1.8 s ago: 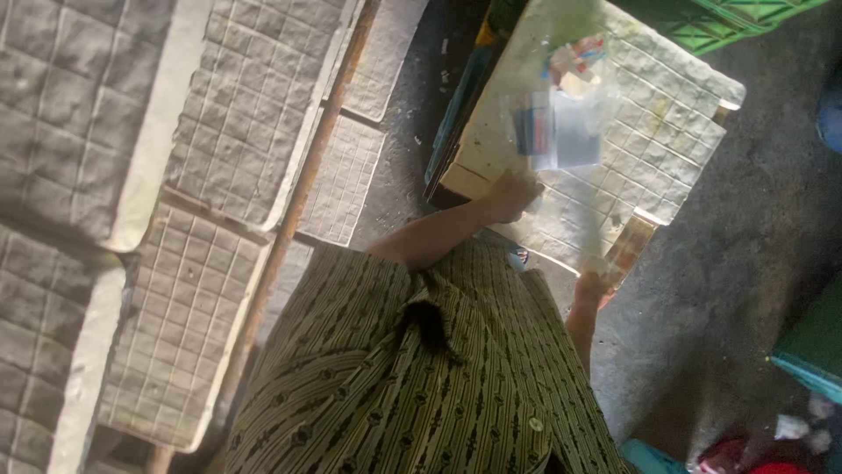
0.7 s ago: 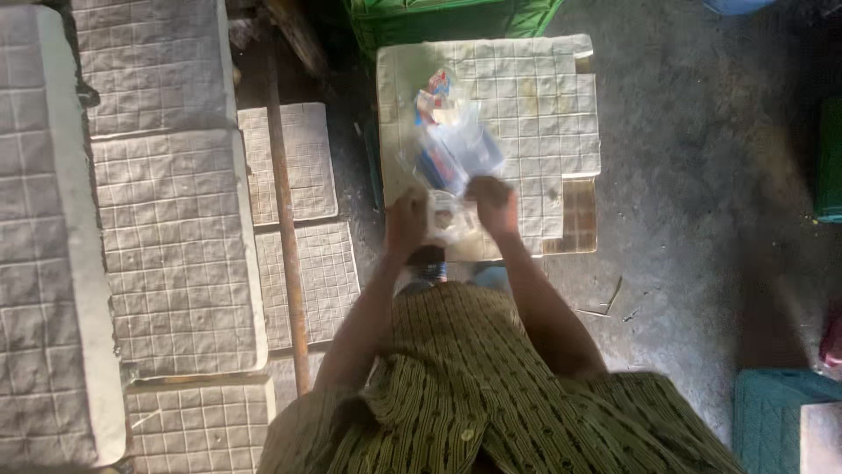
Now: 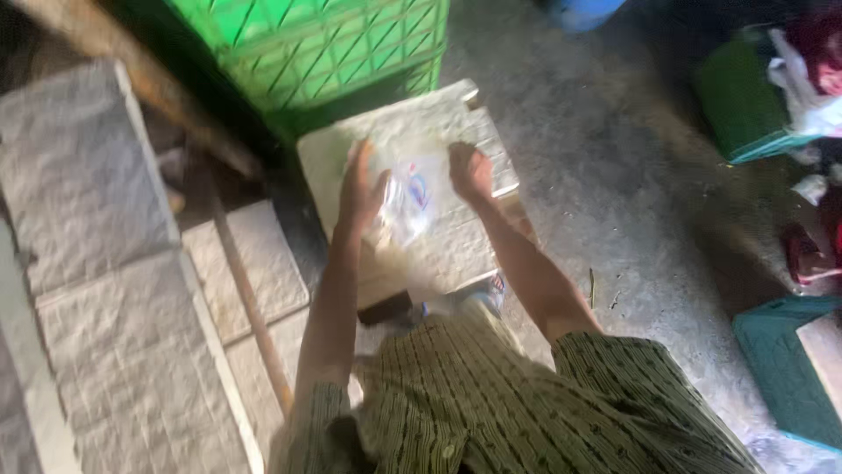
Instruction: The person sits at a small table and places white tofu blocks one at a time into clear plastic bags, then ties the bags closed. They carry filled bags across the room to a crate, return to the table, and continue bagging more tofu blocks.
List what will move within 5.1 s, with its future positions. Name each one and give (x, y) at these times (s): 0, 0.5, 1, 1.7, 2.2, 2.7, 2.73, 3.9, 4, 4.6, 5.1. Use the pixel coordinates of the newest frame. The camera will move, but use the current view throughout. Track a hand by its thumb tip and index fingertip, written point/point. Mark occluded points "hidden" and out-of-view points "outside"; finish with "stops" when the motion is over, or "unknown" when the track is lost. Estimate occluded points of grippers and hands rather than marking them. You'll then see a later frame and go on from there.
clear printed plastic bag: (397, 221) (407, 229) hidden hidden (376, 227) stops
clear printed plastic bag: hidden hidden (432, 227) (416, 246) (441, 261) (448, 263) (447, 263) (386, 255) (382, 256) (383, 255) (432, 252)
white tofu block: hidden hidden hidden hidden hidden hidden hidden (506, 241) (503, 233) (495, 211) (475, 209)
left hand: (391, 170)/(369, 136) (411, 190)/(398, 187) (435, 217)/(424, 213) (394, 235)/(393, 225) (427, 274)/(431, 256) (437, 264)/(430, 244) (436, 260)/(428, 241) (396, 262)/(390, 255) (395, 263)/(388, 253) (395, 266)/(387, 259) (428, 253)/(425, 239)
right hand: (450, 145)/(449, 151) (465, 206)/(477, 212) (450, 230)/(464, 238) (419, 249)/(415, 218) (456, 239)/(456, 222) (472, 249)/(474, 229) (468, 254)/(468, 234) (489, 239)/(517, 226) (490, 229)/(515, 219) (493, 203)/(495, 199) (464, 208)/(469, 190)

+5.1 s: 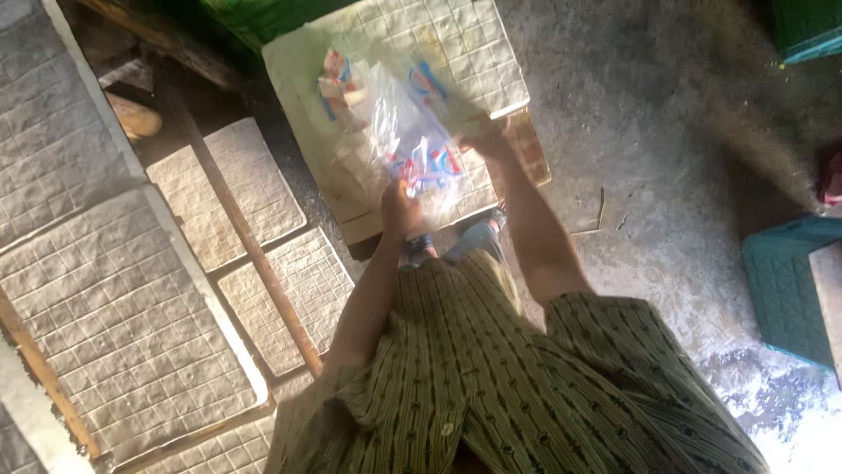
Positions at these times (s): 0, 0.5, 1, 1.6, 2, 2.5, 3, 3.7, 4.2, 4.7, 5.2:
clear printed plastic bag: (421, 184) (435, 197) (431, 190) (418, 180) (417, 181) (418, 191) (355, 118) (348, 109) (323, 86) stops
clear printed plastic bag: hidden hidden hidden hidden hidden hidden hidden hidden (390, 192) (405, 218) (403, 196)
white tofu block: (471, 130) (444, 180) hidden hidden hidden hidden hidden hidden hidden hidden hidden
white tofu block: hidden hidden hidden (485, 203) (471, 180) (427, 175) hidden hidden hidden hidden hidden
left hand: (417, 186)/(412, 169) (432, 181)/(425, 184) (410, 186)/(399, 160) (417, 178)/(395, 156) (408, 184)/(411, 166) (400, 169)/(403, 165) (291, 55)/(297, 58) (347, 116)/(292, 70) (371, 159)/(349, 137) (393, 200)/(392, 194) (382, 169)/(371, 158)
right hand: (457, 130)/(464, 106) (430, 189)/(430, 177) (438, 178)/(445, 163) (470, 199)/(496, 176) (465, 175)/(486, 146) (436, 189)/(416, 172) (352, 6)/outside (370, 70)/(373, 80) (425, 175)/(417, 177) (403, 213)/(403, 212) (409, 193)/(420, 203)

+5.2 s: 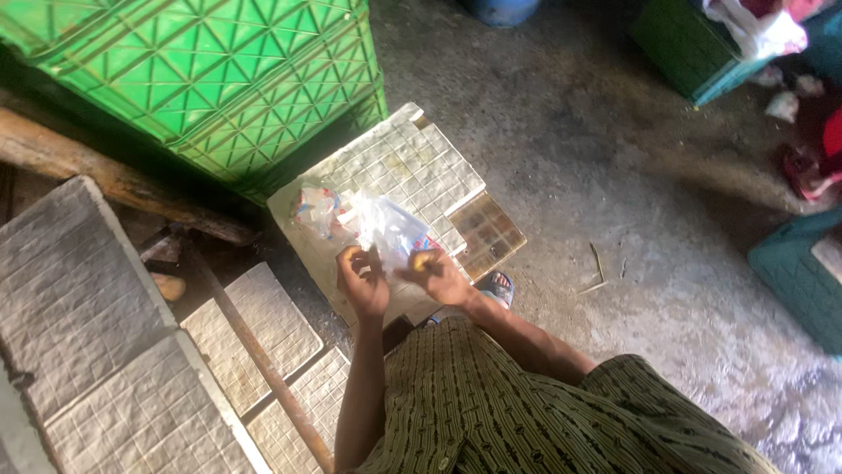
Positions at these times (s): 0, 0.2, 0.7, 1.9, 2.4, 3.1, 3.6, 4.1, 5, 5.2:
clear printed plastic bag: (399, 274) (413, 255) (420, 257) (414, 265) (396, 276) (388, 278) (363, 300) (371, 301) (386, 277) (378, 275)
white tofu blocks: hidden hidden hidden hidden (453, 158) (436, 175) (424, 187) (448, 185) (460, 204) hidden
left hand: (377, 256)/(365, 249) (390, 264)/(384, 253) (400, 274)/(391, 252) (410, 251)/(403, 237) (401, 278)/(388, 279) (385, 282)/(378, 280) (366, 296)/(366, 299) (377, 300)/(370, 294) (391, 279)/(386, 274) (385, 276)/(381, 273)
right hand: (403, 270)/(414, 277) (422, 229)/(426, 229) (411, 231)/(415, 202) (425, 263)/(415, 249) (437, 154)/(457, 137) (429, 159)/(442, 150) (402, 182)/(422, 164) (438, 165)/(443, 160) (420, 127)/(438, 119) (422, 119)/(435, 116)

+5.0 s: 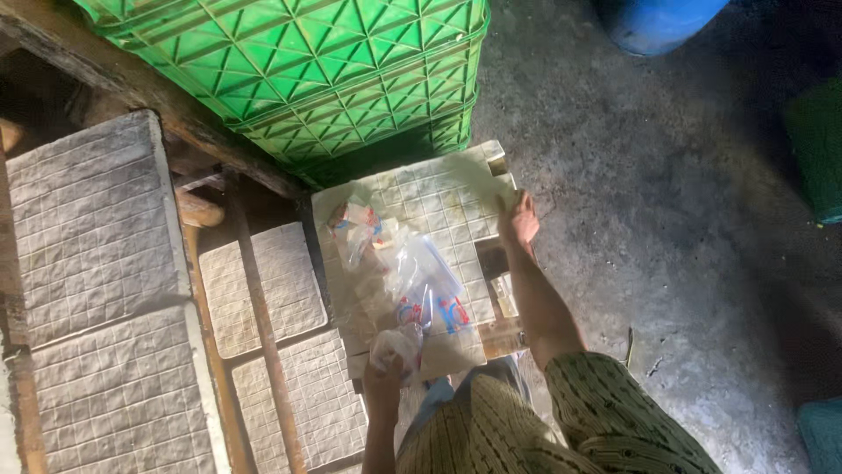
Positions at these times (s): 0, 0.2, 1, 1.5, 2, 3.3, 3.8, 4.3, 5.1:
clear printed plastic bag: (395, 350) (388, 344) (381, 345) (386, 335) (424, 334) (417, 363) (408, 360) (404, 349) (367, 331)
white tofu blocks: (505, 195) (495, 209) (472, 212) (467, 217) (487, 246) (497, 283) stops
left hand: (399, 357)/(396, 345) (394, 351)/(393, 342) (385, 353)/(380, 352) (387, 349)/(385, 351) (417, 340)/(406, 327) (394, 351)/(395, 339) (401, 367)/(390, 364) (381, 348)/(390, 339) (328, 301)/(329, 304)
right hand: (493, 193)/(516, 188) (498, 188)/(513, 187) (461, 197)/(491, 187) (449, 213)/(470, 200) (468, 250)/(490, 215) (462, 343)/(472, 330) (454, 348)/(466, 339) (495, 355)/(479, 336) (407, 353)/(400, 328)

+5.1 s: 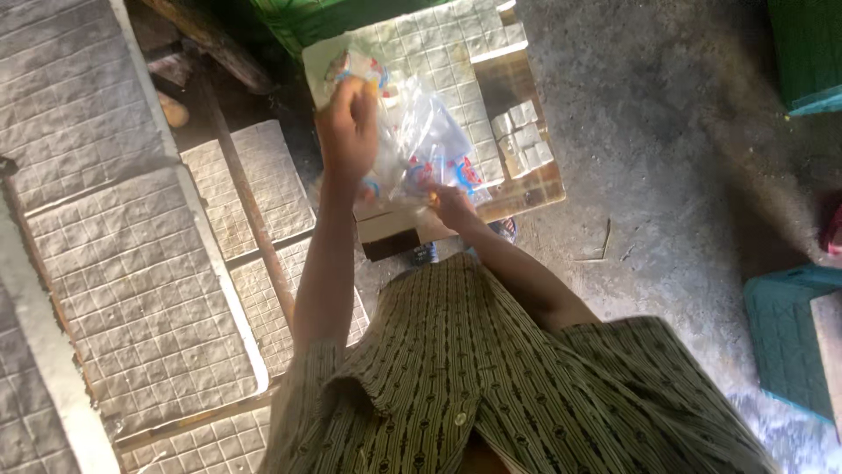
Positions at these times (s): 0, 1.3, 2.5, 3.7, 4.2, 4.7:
clear printed plastic bag: (388, 171) (390, 139) (374, 134) stops
clear printed plastic bag: hidden hidden (444, 187) (448, 211) (456, 208) (443, 211)
white tofu blocks: (530, 158) (530, 158) (530, 158) (531, 162) (513, 188) hidden
left hand: (364, 98)/(362, 106) (418, 162)/(408, 152) (436, 194)/(431, 179) (443, 203)/(432, 204) (448, 198)/(438, 199) (433, 194)/(426, 193)
right hand: (425, 200)/(417, 175) (467, 185)/(474, 195) (481, 182)/(481, 155) (502, 163)/(555, 124) (496, 182)/(493, 172) (455, 192)/(467, 181)

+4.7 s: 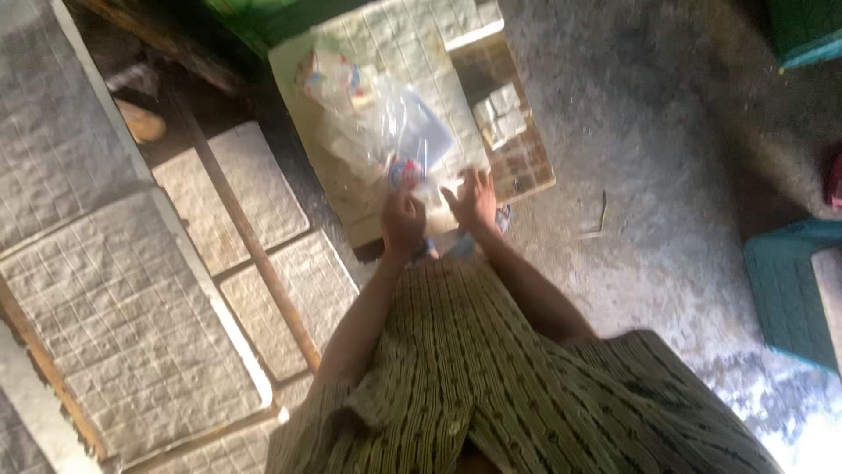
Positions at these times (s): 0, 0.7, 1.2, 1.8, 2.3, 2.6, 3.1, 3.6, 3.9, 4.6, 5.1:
clear printed plastic bag: (429, 204) (396, 202) (392, 200) (388, 203) (369, 169) (351, 143) (386, 102) stops
clear printed plastic bag: hidden hidden hidden hidden hidden hidden (369, 174) (404, 192) (417, 205) (447, 203) (420, 206)
white tofu block: (467, 184) (462, 197) (450, 187) hidden hidden hidden hidden hidden hidden hidden hidden
left hand: (415, 192)/(408, 190) (375, 199)/(361, 205) (368, 200)/(368, 198) (340, 165)/(343, 172) (320, 168)/(315, 178) (345, 178)/(325, 156) (322, 156)/(316, 153) (387, 172)/(382, 161) (412, 170)/(402, 152) (426, 194)/(413, 174) (413, 200)/(401, 181)
right hand: (439, 185)/(450, 172) (437, 198)/(455, 187) (451, 181)/(443, 170) (383, 208)/(384, 171) (369, 68)/(376, 71) (344, 156)/(331, 108) (386, 166)/(401, 169) (436, 191)/(423, 166) (439, 193)/(432, 175) (471, 191)/(475, 170) (469, 140)/(508, 111)

